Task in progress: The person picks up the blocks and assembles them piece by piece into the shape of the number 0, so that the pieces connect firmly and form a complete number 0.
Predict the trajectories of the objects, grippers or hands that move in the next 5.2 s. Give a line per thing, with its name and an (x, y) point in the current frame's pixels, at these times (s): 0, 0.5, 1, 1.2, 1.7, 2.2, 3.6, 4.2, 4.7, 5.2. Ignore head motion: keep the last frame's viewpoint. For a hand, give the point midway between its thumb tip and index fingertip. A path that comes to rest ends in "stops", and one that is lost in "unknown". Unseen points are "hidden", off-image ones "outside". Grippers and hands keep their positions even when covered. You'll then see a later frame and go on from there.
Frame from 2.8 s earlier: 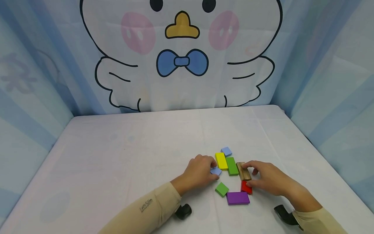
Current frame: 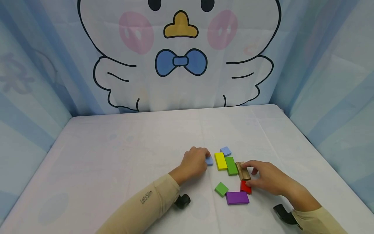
yellow rectangular block: (220, 161) (220, 161) (220, 161) (220, 161) (221, 161) (221, 161) (219, 169) stops
left hand: (208, 159) (207, 157) (214, 157) (216, 158) (220, 159) (220, 159) (219, 168) (219, 170) stops

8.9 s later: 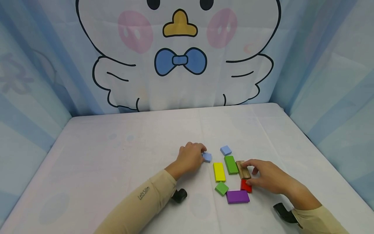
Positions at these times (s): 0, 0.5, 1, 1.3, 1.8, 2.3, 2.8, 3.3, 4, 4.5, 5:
light blue square block: (207, 157) (207, 156) (208, 155) (210, 155) (212, 154) (214, 156) (215, 155) (215, 155) (217, 156) stops
left hand: (205, 154) (208, 155) (209, 153) (210, 153) (211, 153) (213, 154) (216, 152) (216, 152) (218, 153) stops

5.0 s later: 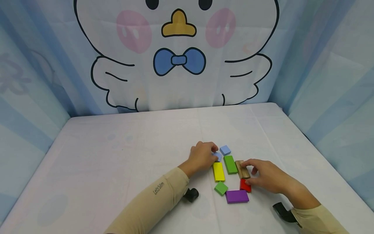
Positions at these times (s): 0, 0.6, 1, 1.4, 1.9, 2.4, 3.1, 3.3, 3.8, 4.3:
left hand: (219, 154) (219, 154) (218, 154) (218, 154) (219, 160) stops
right hand: (243, 173) (243, 173) (243, 174) (243, 173) (243, 174) (243, 173) (242, 173) (242, 172) (238, 162) (231, 153)

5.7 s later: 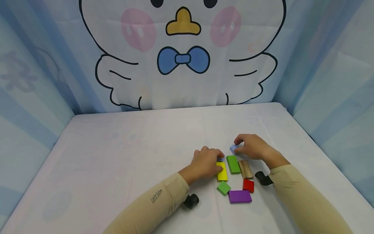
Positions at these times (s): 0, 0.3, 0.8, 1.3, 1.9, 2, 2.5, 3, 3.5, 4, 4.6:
light blue square block: (235, 149) (237, 150) (240, 152) stops
right hand: (234, 147) (237, 149) (239, 151) stops

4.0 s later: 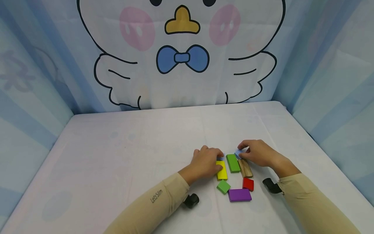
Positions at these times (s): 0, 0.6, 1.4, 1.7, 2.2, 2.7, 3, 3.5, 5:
green rectangular block: (233, 163) (233, 163) (233, 163) (233, 163) (233, 163) (233, 163) (233, 162) (231, 151) (229, 146)
right hand: (239, 153) (239, 153) (234, 158) (232, 160) (231, 163) (230, 163) (230, 161) (230, 151) (229, 143)

